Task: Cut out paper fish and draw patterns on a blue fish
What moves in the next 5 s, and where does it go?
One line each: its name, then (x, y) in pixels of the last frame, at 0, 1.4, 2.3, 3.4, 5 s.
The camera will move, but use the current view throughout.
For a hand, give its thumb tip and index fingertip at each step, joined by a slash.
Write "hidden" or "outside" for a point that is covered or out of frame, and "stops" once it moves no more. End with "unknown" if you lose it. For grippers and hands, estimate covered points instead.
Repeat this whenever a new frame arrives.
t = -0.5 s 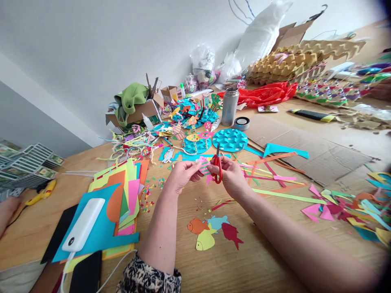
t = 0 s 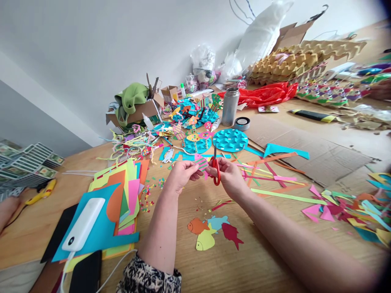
pink striped paper fish: (202, 165) (204, 167) (206, 174) (198, 166) hidden
right hand: (205, 170)/(212, 165) (205, 169)/(213, 165) (206, 168)/(213, 165) (207, 167)/(214, 163) (212, 162)/(219, 161)

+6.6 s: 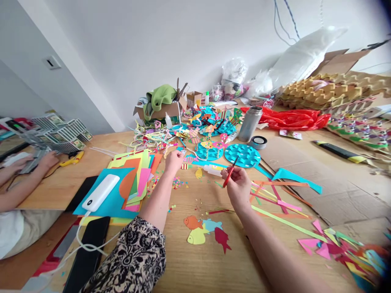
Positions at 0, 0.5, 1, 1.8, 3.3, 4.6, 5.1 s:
red-handled scissors: (230, 173) (251, 169) (277, 160) (235, 178) (282, 251) (283, 248) (283, 248)
left hand: (184, 152)/(183, 153) (180, 154)/(182, 157) (188, 185)/(194, 180) (200, 186)/(200, 181) (197, 188)/(199, 186) (197, 187)/(198, 186) (190, 187)/(198, 184)
right hand: (222, 170)/(229, 171) (239, 163)/(248, 167) (258, 152)/(266, 157) (223, 172)/(234, 171) (280, 244)/(276, 236) (324, 263)/(323, 272) (303, 254)/(306, 246)

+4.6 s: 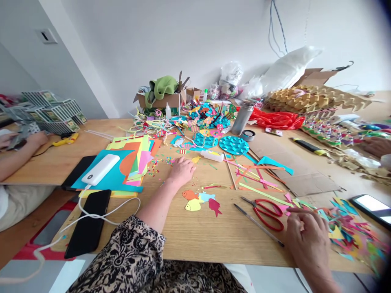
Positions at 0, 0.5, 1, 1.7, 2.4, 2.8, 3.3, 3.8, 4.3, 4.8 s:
yellow-green paper fish: (194, 205) (194, 205) (194, 205) (194, 205) (194, 205) (196, 205) (196, 212) stops
left hand: (194, 168)/(195, 167) (188, 168)/(195, 166) (190, 166)/(196, 165) (189, 165)/(195, 163) (188, 197)/(199, 197) (188, 216)/(198, 217) (188, 219)/(197, 222) (189, 209)/(198, 204) stops
right hand: (291, 215)/(289, 223) (277, 211)/(279, 206) (279, 208)/(282, 208) (287, 212)/(286, 213) (239, 223)/(230, 214) (223, 225)/(219, 213) (224, 214)/(217, 208) (217, 186)/(217, 189) (205, 191)/(207, 195) (207, 186)/(207, 190)

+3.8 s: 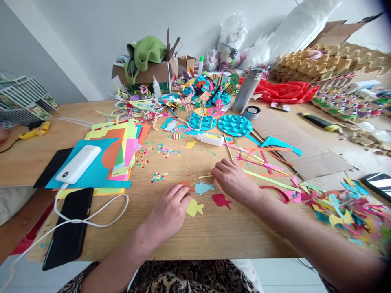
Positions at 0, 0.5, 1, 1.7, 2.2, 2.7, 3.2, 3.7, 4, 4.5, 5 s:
light blue paper fish: (203, 188) (203, 188) (203, 188) (203, 188) (203, 188) (203, 188) (203, 188) (203, 188) (201, 177) (194, 163) (196, 163)
dark red paper fish: (220, 199) (220, 199) (220, 199) (220, 199) (220, 199) (220, 199) (220, 199) (220, 199) (220, 199) (220, 199) (216, 190)
thin red paper strip: (210, 174) (210, 174) (210, 174) (210, 174) (210, 174) (210, 174) (210, 174) (219, 158) (223, 159) stops
left hand: (185, 203)/(194, 197) (184, 201)/(192, 198) (184, 201)/(193, 198) (182, 199)/(194, 197) (191, 201)/(199, 193) (195, 205)/(202, 195) (197, 206)/(201, 195) (201, 205)/(201, 191) (200, 196)/(199, 183) (195, 199)/(193, 186) (197, 188)/(193, 175)
right hand: (215, 175)/(216, 177) (202, 182)/(204, 185) (204, 175)/(205, 179) (313, 195)/(317, 197) (311, 188)/(305, 184) (221, 171)/(221, 173) (245, 165)/(235, 164) (229, 167)/(221, 164) (213, 186)/(206, 184) (210, 170)/(201, 167) (225, 198)/(216, 195)

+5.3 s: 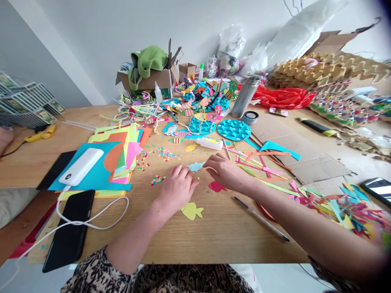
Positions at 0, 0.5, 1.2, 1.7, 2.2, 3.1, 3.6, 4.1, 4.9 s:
red-handled scissors: (266, 213) (266, 213) (266, 213) (266, 213) (266, 213) (266, 202) (259, 173) stops
light blue paper fish: (196, 166) (195, 168) (200, 173) (184, 183) (178, 173) (190, 169) (183, 167) (178, 164) (173, 163)
orange paper fish: (193, 181) (188, 183) (180, 190) (178, 190) stops
ballpoint pen: (261, 219) (261, 219) (261, 219) (261, 219) (261, 219) (261, 219) (261, 219) (199, 210) (205, 217)
left hand: (197, 182)/(194, 175) (190, 193)/(188, 192) (181, 192)/(182, 185) (182, 186)/(181, 189) (177, 178)/(176, 177) (190, 174)/(187, 173) (183, 172)/(181, 171) (177, 169)/(175, 169) (173, 166)/(171, 166)
right hand: (208, 170)/(203, 170) (201, 169)/(200, 165) (207, 173)/(207, 170) (226, 186)/(221, 188) (236, 197)/(232, 190) (279, 208)/(266, 200) (257, 186)/(259, 183) (208, 211)/(212, 219) (190, 202)/(186, 172)

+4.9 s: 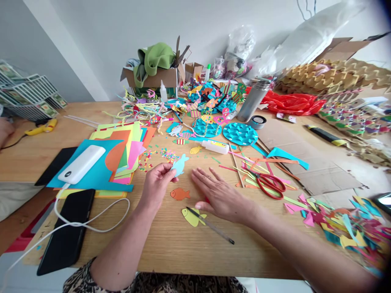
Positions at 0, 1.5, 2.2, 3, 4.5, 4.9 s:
right hand: (195, 208)/(190, 175) (232, 217)/(226, 187) (242, 238)/(238, 198) (236, 207)/(229, 182) (202, 177)/(201, 166) (203, 188)/(204, 174)

